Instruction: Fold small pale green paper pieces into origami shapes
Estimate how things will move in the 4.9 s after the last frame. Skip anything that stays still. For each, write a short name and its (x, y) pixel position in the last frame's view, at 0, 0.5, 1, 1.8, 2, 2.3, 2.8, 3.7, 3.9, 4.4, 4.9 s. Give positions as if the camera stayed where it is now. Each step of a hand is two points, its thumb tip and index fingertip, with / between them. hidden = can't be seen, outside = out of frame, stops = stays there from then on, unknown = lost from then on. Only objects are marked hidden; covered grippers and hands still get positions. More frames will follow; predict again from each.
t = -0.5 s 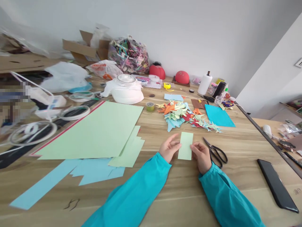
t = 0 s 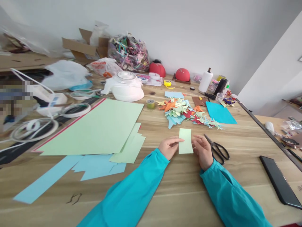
small pale green paper piece: (185, 141) (188, 140) (188, 143) (187, 149) (187, 150) (186, 150) (187, 150) (185, 151) stops
left hand: (182, 144)/(185, 142) (187, 145)/(186, 146) stops
right hand: (194, 141)/(194, 138) (189, 145)/(189, 150) (189, 145)/(190, 144) (189, 145)/(190, 144) (189, 145)/(189, 143) (189, 145)/(190, 144) (189, 145)/(189, 144) (188, 146)/(189, 145) (188, 146)/(189, 145) (188, 147)/(189, 147) (188, 147)/(190, 149)

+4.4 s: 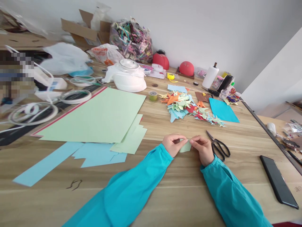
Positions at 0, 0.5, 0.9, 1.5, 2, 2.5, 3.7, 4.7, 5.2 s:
small pale green paper piece: (186, 146) (186, 146) (185, 146) (188, 144) (188, 144) (189, 143) (186, 146) (190, 143) (190, 152)
left hand: (189, 140)/(188, 141) (190, 141)/(188, 140) (189, 140)/(187, 141) (191, 141)/(190, 140) (190, 139)/(185, 146) (189, 139)/(188, 145) (188, 137)/(180, 147) (187, 137)/(186, 144) (189, 144)/(187, 151)
right hand: (190, 142)/(191, 142) (190, 142)/(191, 144) (190, 141)/(192, 143) (193, 139)/(195, 141) (193, 140)/(195, 141) (194, 138)/(196, 140) (191, 141)/(193, 143) (195, 137)/(194, 136) (189, 141)/(190, 145)

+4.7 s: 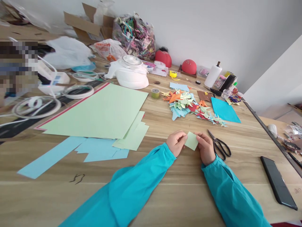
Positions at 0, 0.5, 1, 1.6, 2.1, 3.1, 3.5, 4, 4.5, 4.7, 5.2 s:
small pale green paper piece: (192, 141) (192, 150) (192, 152) (195, 148) (196, 145) (184, 143) (182, 139) (190, 150) (190, 151) (192, 149) (197, 142)
left hand: (189, 135)/(188, 142) (190, 143)/(188, 149) (190, 144)/(188, 150) (189, 143)/(189, 149) (188, 140)/(187, 146) (189, 136)/(185, 142) (186, 131)/(184, 135) (190, 142)/(188, 147) (190, 143)/(184, 149) (189, 143)/(185, 150) (186, 141)/(186, 147)
right hand: (197, 136)/(196, 135) (191, 140)/(191, 143) (191, 139)/(192, 144) (194, 137)/(196, 141) (198, 134)/(198, 139) (190, 143)/(193, 148) (190, 141)/(190, 146) (191, 140)/(192, 143) (190, 140)/(191, 144) (192, 138)/(193, 141) (200, 132)/(201, 136)

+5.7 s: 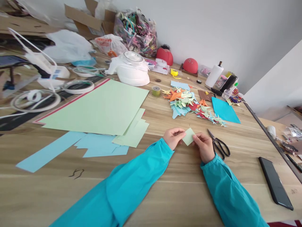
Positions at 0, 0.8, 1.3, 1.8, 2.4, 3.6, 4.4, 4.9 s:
small pale green paper piece: (189, 137) (184, 140) (185, 139) (187, 135) (189, 134) (193, 142) (189, 135) (193, 132)
left hand: (188, 133)/(187, 133) (188, 130)/(187, 134) (190, 136)/(188, 133) (190, 142)/(189, 128) (192, 142)/(191, 130) (193, 141)/(191, 138) (185, 131)/(181, 124) (186, 136)/(193, 128)
right hand: (193, 136)/(192, 138) (192, 137)/(191, 144) (190, 138)/(190, 141) (193, 136)/(193, 138) (196, 134)/(194, 139) (191, 139)/(193, 136) (186, 144)/(185, 138) (190, 139)/(190, 135)

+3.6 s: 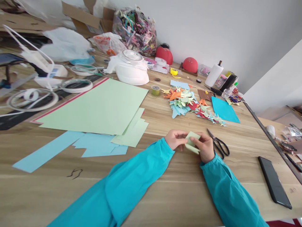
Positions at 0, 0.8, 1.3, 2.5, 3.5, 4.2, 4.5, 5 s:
small pale green paper piece: (193, 142) (188, 135) (192, 131) (188, 128) (190, 129) stops
left hand: (192, 141)/(191, 137) (184, 130)/(180, 123) (185, 136)/(193, 127) (190, 136)/(188, 132) stops
right hand: (191, 138)/(192, 135) (186, 144)/(184, 138) (189, 139)/(190, 135) (192, 136)/(193, 136) (192, 136)/(190, 136) stops

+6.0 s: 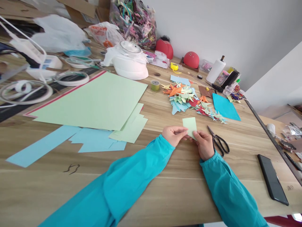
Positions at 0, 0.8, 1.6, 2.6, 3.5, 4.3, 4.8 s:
small pale green paper piece: (190, 126) (190, 127) (188, 129) (188, 129) (191, 128) (187, 132) (187, 133)
left hand: (191, 132)/(188, 130) (191, 132)/(181, 131) (191, 133)/(188, 144) (189, 126)/(189, 141) (191, 135)/(188, 139) (192, 136)/(186, 145) (190, 134)/(186, 143)
right hand: (194, 132)/(190, 134) (193, 133)/(191, 134) (193, 134)/(190, 136) (192, 134)/(189, 137) (195, 132)/(193, 134) (191, 135)/(189, 138) (190, 135)/(190, 142)

